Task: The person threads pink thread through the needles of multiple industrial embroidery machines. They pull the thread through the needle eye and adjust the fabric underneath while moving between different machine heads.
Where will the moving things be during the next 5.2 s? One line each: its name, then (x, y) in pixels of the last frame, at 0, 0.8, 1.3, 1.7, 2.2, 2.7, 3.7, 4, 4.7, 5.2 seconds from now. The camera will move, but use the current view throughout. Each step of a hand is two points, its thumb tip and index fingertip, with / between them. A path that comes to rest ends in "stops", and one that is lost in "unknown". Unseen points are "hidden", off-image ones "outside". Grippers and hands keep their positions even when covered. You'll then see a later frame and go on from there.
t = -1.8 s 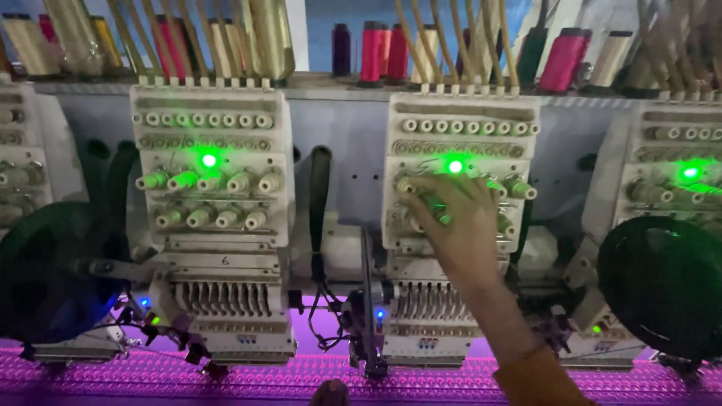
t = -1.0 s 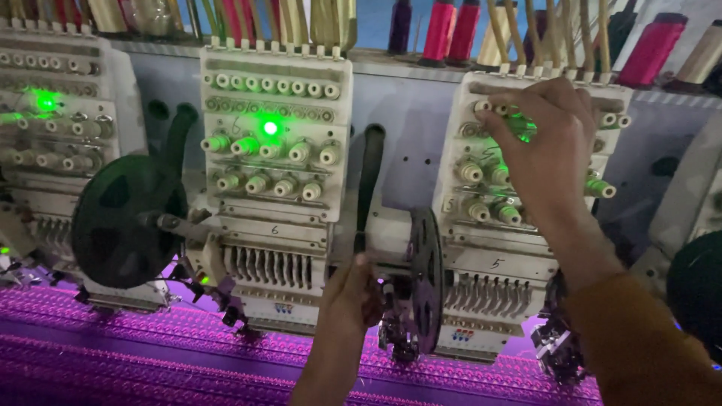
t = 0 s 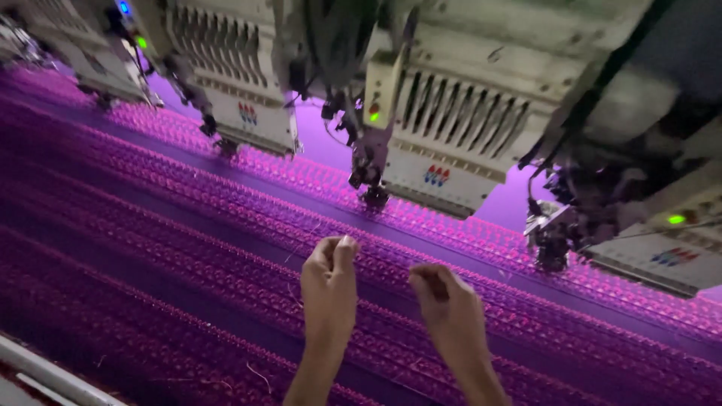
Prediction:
pink thread: hidden (364, 227) (386, 229) (396, 238) (404, 238) (400, 254) (397, 244) (403, 250) (417, 272) (390, 230)
left hand: (349, 242)/(364, 255) (368, 235)/(376, 242) (379, 235)/(387, 242) (387, 249)/(408, 245) (390, 262)/(409, 267) (379, 258)/(396, 262) (378, 253)/(394, 246) (401, 251)/(419, 241) (405, 300)/(413, 308) (389, 258)/(400, 265)
right hand: (413, 283)/(413, 275) (426, 223)/(431, 222) (417, 253)/(420, 243) (401, 319)/(386, 331) (419, 205)/(419, 201) (424, 233)/(424, 231) (413, 260)/(411, 259) (407, 287)/(402, 271) (419, 227)/(412, 233) (407, 202)/(404, 201)

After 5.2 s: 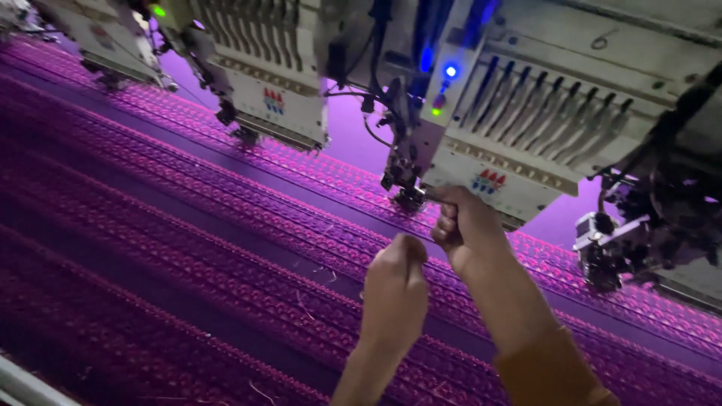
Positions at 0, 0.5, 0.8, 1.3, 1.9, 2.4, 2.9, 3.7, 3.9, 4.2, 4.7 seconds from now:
pink thread: (417, 226) (411, 250) hidden hidden hidden hidden hidden hidden hidden hidden hidden
left hand: (416, 258)/(428, 267) (424, 285)/(444, 295) (342, 333)/(352, 343) unknown
right hand: (437, 195)/(433, 193) (430, 224)/(401, 220) (377, 315)/(363, 384) unknown

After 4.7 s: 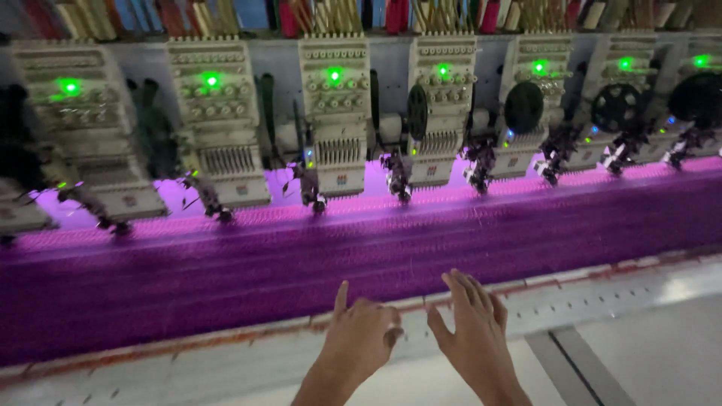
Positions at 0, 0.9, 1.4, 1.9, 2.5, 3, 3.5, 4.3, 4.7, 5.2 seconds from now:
pink thread: hidden hidden (423, 191) (431, 200) (439, 206) (444, 202) (445, 203) hidden hidden hidden
left hand: (398, 331)/(397, 321) (412, 205)/(410, 207) (423, 203)/(422, 204) (433, 206)/(432, 207) (440, 209)/(444, 209) (443, 212)/(448, 210) (445, 210)/(449, 210) (388, 216)/(395, 219) stops
right hand: (429, 308)/(444, 275) (419, 206)/(422, 203) (429, 193)/(432, 194) (437, 201)/(436, 200) (456, 233)/(454, 240) (440, 186)/(440, 186) (444, 189)/(431, 203) (416, 215)/(415, 215) (403, 207)/(405, 208) (407, 208)/(407, 208)

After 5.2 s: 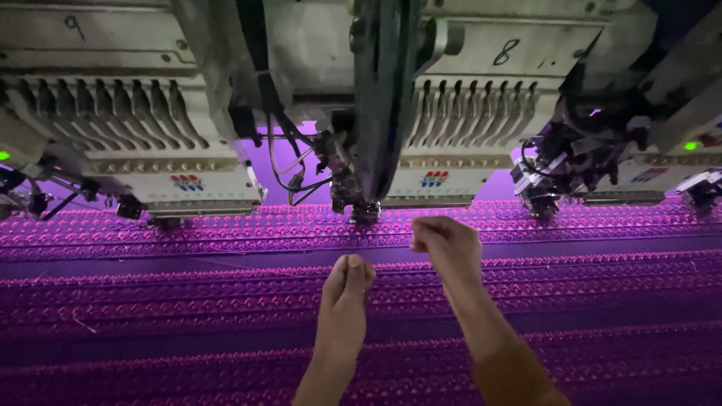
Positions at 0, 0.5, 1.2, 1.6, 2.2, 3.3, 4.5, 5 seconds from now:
pink thread: (397, 230) (421, 234) (427, 234) (415, 236) (402, 243) (390, 240) (385, 251) (420, 237)
left hand: (354, 256)/(368, 283) (363, 262)/(375, 284) (398, 249)/(413, 269) (390, 255)/(404, 277) (378, 262)/(391, 283) (371, 263)/(385, 284) (379, 265)/(391, 286) (403, 247)/(418, 262)
right hand: (415, 229)/(416, 223) (471, 210)/(468, 212) (472, 213)/(470, 213) (448, 211)/(444, 216) (430, 225)/(447, 220) (414, 225)/(414, 233) (467, 211)/(463, 215) (460, 211)/(456, 221)

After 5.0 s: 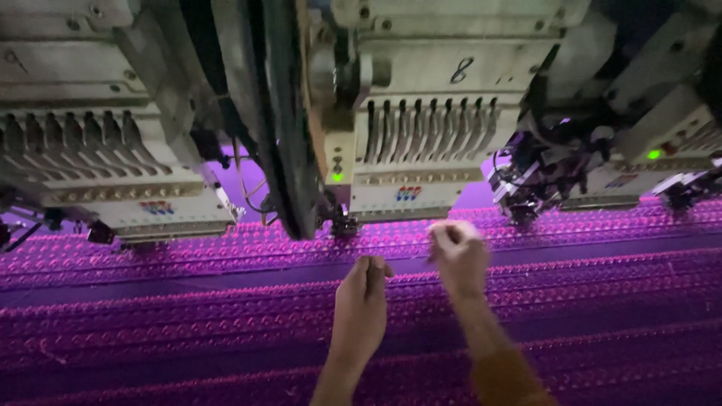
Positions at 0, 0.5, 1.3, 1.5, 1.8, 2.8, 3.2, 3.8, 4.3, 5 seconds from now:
pink thread: (395, 250) (324, 325) hidden hidden hidden hidden hidden hidden hidden hidden
pink thread: hidden hidden hidden hidden (309, 243) (379, 248) (385, 273) (383, 275) (372, 261) (347, 268)
left hand: (376, 263)/(393, 277) (321, 310)/(327, 328) (226, 372)/outside (235, 350)/(246, 385) (237, 347)/(250, 376) (355, 277)/(356, 259) (372, 296)/(369, 279) (367, 296)/(367, 279) (362, 281)/(361, 273) (318, 295)/(322, 295)
right hand: (435, 223)/(433, 232) (329, 361)/(309, 367) (337, 240)/(352, 231) (331, 241)/(333, 231) (328, 245)/(325, 238) (396, 236)/(401, 235) (399, 284)/(393, 271) (392, 283)/(393, 285) (391, 293)/(391, 282) (385, 280)/(382, 278)

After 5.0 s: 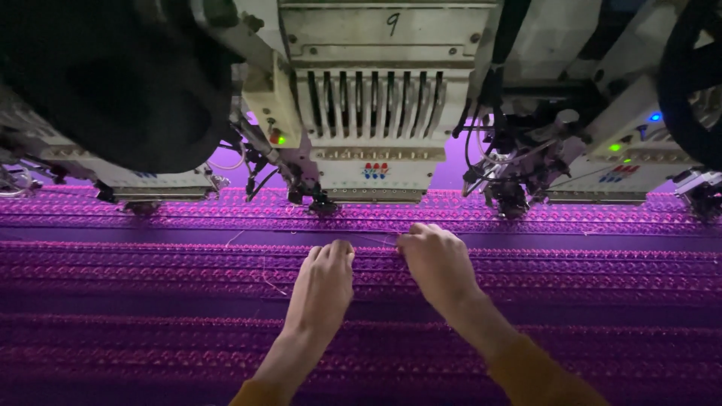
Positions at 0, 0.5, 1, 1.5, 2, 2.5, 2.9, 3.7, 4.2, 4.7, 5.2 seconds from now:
pink thread: (377, 238) (394, 246) (333, 289) (316, 300) (384, 257) hidden hidden hidden hidden hidden hidden
pink thread: hidden hidden hidden hidden hidden (362, 263) (375, 271) (375, 267) (368, 259) (331, 322) hidden
left hand: (349, 258)/(352, 258) (378, 256)/(387, 249) (289, 286)/(303, 280) (252, 280)/(265, 277) (369, 289)/(378, 257) (342, 238)/(342, 255) (377, 299)/(370, 290) (374, 287)/(373, 284) (374, 272)/(371, 278) (296, 305)/(301, 306) (243, 270)/(251, 268)
right hand: (412, 253)/(409, 252) (396, 253)/(404, 256) (372, 311)/(371, 318) (355, 296)/(352, 294) (389, 259)/(393, 271) (379, 271)/(362, 258) (401, 275)/(379, 264) (406, 284)/(373, 265) (379, 267)/(372, 265) (355, 334)/(348, 327) (369, 249)/(354, 248)

